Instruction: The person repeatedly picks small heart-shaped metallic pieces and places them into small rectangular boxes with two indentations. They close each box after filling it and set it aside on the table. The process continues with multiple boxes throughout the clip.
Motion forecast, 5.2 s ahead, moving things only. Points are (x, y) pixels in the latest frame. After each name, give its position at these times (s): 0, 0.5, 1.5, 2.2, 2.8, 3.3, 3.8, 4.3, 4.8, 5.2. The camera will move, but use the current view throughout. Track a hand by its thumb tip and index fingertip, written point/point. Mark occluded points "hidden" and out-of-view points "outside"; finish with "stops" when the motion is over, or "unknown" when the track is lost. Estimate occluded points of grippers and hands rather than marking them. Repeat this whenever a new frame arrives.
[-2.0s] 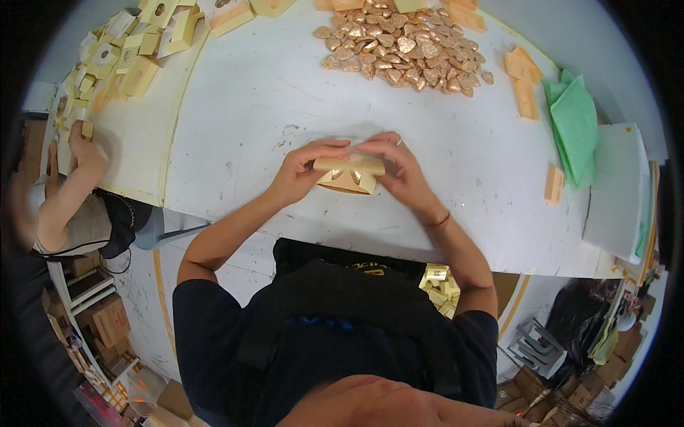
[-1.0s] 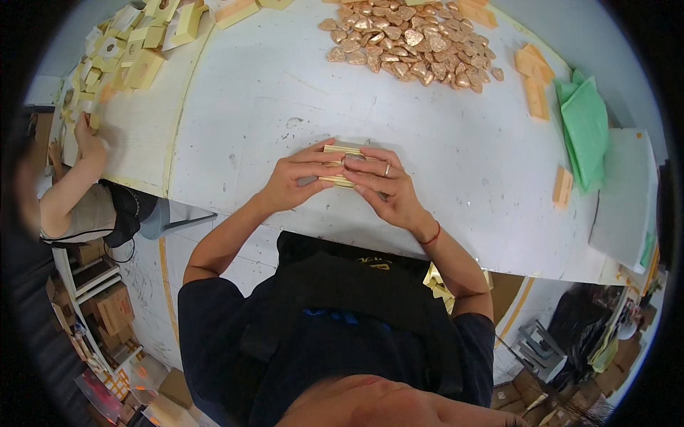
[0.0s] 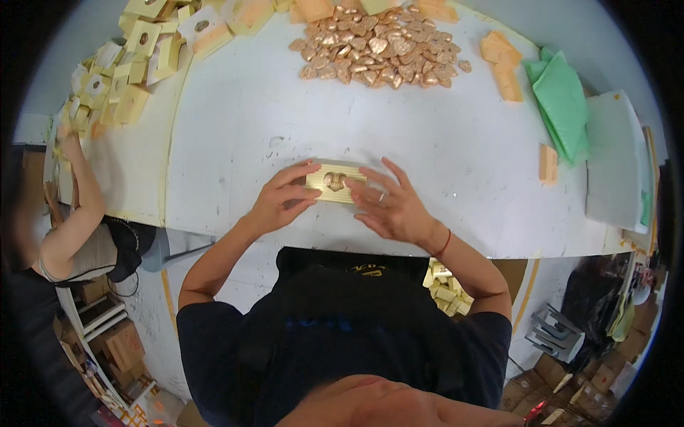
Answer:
gold gift box with window lid: (336, 183) (438, 272) hidden hidden hidden hidden hidden hidden hidden hidden
gold gift box with window lid: (206, 32) (206, 32) (197, 26) (302, 159) (310, 172) (309, 175) (310, 177) (315, 174) (318, 175) (321, 173)
pile of gold foil hearts: (377, 48) (377, 48) (412, 89) stops
gold foil heart: hidden hidden hidden hidden hidden (387, 133) (323, 177) (320, 177) (319, 181) (325, 181)
left hand: (313, 203)/(318, 195) (312, 145)/(310, 127) (224, 55)/(222, 41) (300, 201)/(267, 169) (315, 198)/(294, 163) (322, 200)/(302, 162) (331, 202)/(316, 157) stops
right hand: (361, 215)/(356, 203) (431, 261)/(425, 233) (459, 90)/(457, 76) (394, 160)/(393, 141) (388, 154)/(397, 129) (381, 151)/(379, 136) (337, 184)/(330, 171) (332, 192)/(320, 178) (345, 187)/(336, 179) (392, 154)/(395, 136)

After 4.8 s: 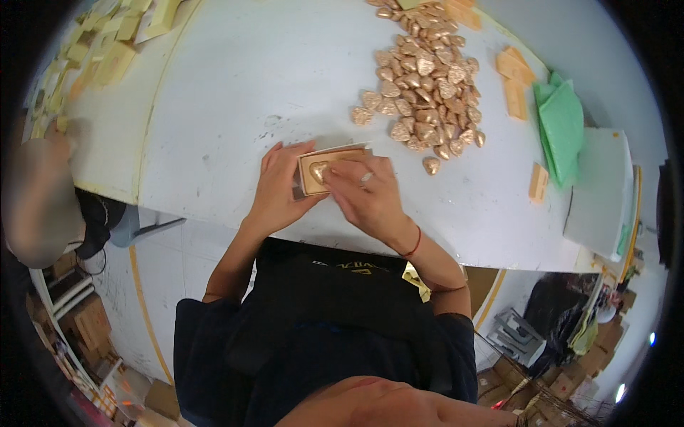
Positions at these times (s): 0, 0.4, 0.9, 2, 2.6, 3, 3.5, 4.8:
gold gift box with window lid: (330, 171) (336, 170) (336, 172) (332, 182) (334, 181) (335, 187) (373, 190) (398, 206)
gold foil heart: hidden (400, 136) (351, 166) hidden hidden hidden hidden hidden
left hand: (323, 193)/(314, 144) (322, 192)/(313, 142) (325, 197)/(316, 144) (315, 181)/(331, 155) (312, 202)/(325, 192) (310, 205)/(309, 205) (350, 203)/(348, 206) (374, 216)/(384, 185)
right hand: (345, 181)/(338, 172) (398, 153)/(405, 135) (358, 176)/(358, 164) (350, 193)/(342, 169) (347, 205)/(340, 186) (342, 213)/(334, 188) (361, 208)/(363, 169) (397, 222)/(401, 201)

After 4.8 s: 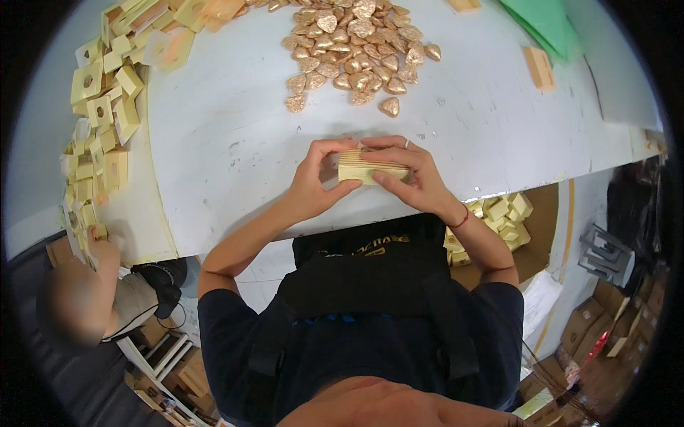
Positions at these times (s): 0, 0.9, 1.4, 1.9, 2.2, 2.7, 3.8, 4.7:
gold gift box with window lid: hidden outside (304, 60) (305, 171) (305, 175) (314, 178) (318, 170) (326, 167)
gold foil heart: (390, 107) (390, 107) (392, 113) (302, 190) (304, 190) (311, 188) (314, 179) (316, 177)
gold foil heart: hidden hidden hidden hidden hidden (370, 84) (341, 160) (342, 158)
left hand: (357, 185)/(347, 153) outside (261, 57)/(253, 48) (290, 183)/(285, 184) (304, 200)/(290, 178) (303, 196)/(296, 170) (308, 188)/(311, 158) (312, 184)/(311, 157)
right hand: (376, 182)/(365, 160) (481, 214)/(492, 189) (394, 119)/(389, 104) (308, 195)/(301, 175) (317, 196)/(306, 181) (366, 92)/(360, 72) (356, 174)/(339, 160) (349, 166)/(349, 130)

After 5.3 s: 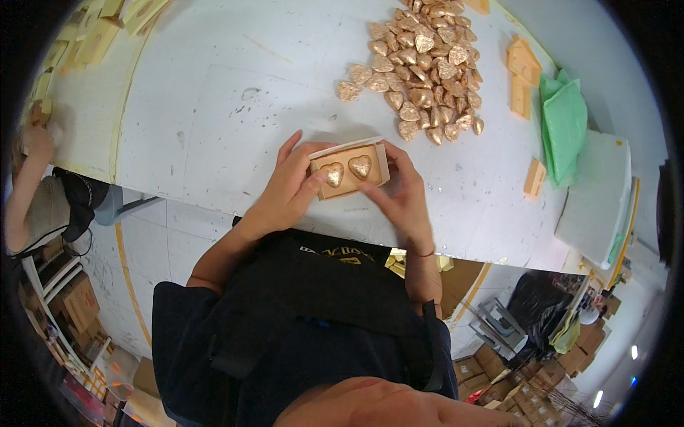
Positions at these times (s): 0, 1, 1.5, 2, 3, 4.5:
gold gift box with window lid: (347, 170) (340, 186) (342, 183) (371, 219) hidden hidden
left hand: (322, 174)/(333, 149) (314, 203)/(337, 179) (313, 208)/(309, 205) (217, 67)/(200, 50) (302, 128)/(304, 121) (317, 183)/(298, 126)
right hand: (366, 179)/(377, 143) (343, 207)/(336, 183) (353, 215)/(352, 209) (378, 243)/(373, 213) (306, 163)/(302, 152) (315, 192)/(318, 170)

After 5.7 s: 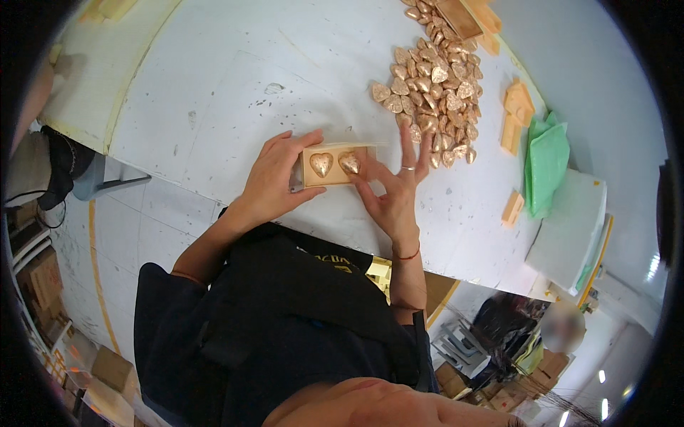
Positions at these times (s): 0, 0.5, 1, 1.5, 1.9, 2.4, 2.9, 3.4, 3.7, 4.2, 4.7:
gold gift box with window lid: (338, 165) (338, 167) (338, 165) (340, 167) (339, 176) (334, 172) (337, 175) (358, 184) (358, 180) (352, 180) hidden
left hand: (318, 190)/(318, 134) (319, 191)/(322, 135) (319, 190)/(323, 132) (318, 168)/(324, 142) (322, 172)/(333, 161) (313, 191)/(329, 174) (301, 195)/(314, 190) (319, 189)/(321, 187) (326, 188)/(340, 162) (330, 188)/(347, 155) outside
right hand: (356, 177)/(356, 162) (349, 179)/(354, 160) (364, 180)/(380, 143) (344, 174)/(354, 142) (350, 194)/(345, 169) (340, 194)/(342, 168) (345, 206)/(343, 188) (340, 203)/(350, 161) (339, 199)/(350, 158) (340, 203)/(346, 164) (418, 219)/(424, 211)

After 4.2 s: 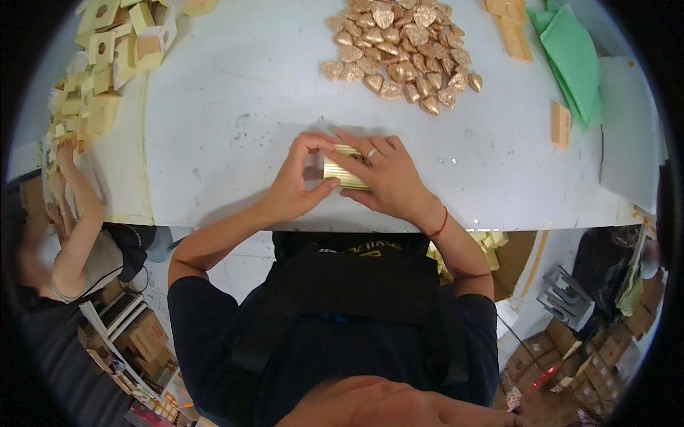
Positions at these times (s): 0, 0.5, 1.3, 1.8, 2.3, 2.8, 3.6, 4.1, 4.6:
gold gift box with window lid: (153, 41) (161, 43) (327, 150) (341, 163) (339, 162) (337, 171) (301, 170) stops
gold foil heart: hidden hidden (387, 182) (355, 165) (334, 164) (330, 172) (317, 168) stops
left hand: (335, 183)/(334, 147) (164, 45)/(144, 44) (296, 157)/(308, 88) (326, 205)/(295, 140) (341, 187)/(297, 141) (343, 193)/(311, 142) (329, 190)/(293, 140) (331, 190)/(298, 136) (330, 192)/(297, 133)
right hand: (354, 194)/(333, 157) (439, 181)/(441, 170) (383, 187)/(383, 170) (360, 177)/(356, 164) (346, 175)/(340, 164) (356, 184)/(336, 172) (364, 173)/(360, 148) (352, 165)/(342, 152) (357, 179)/(362, 113)

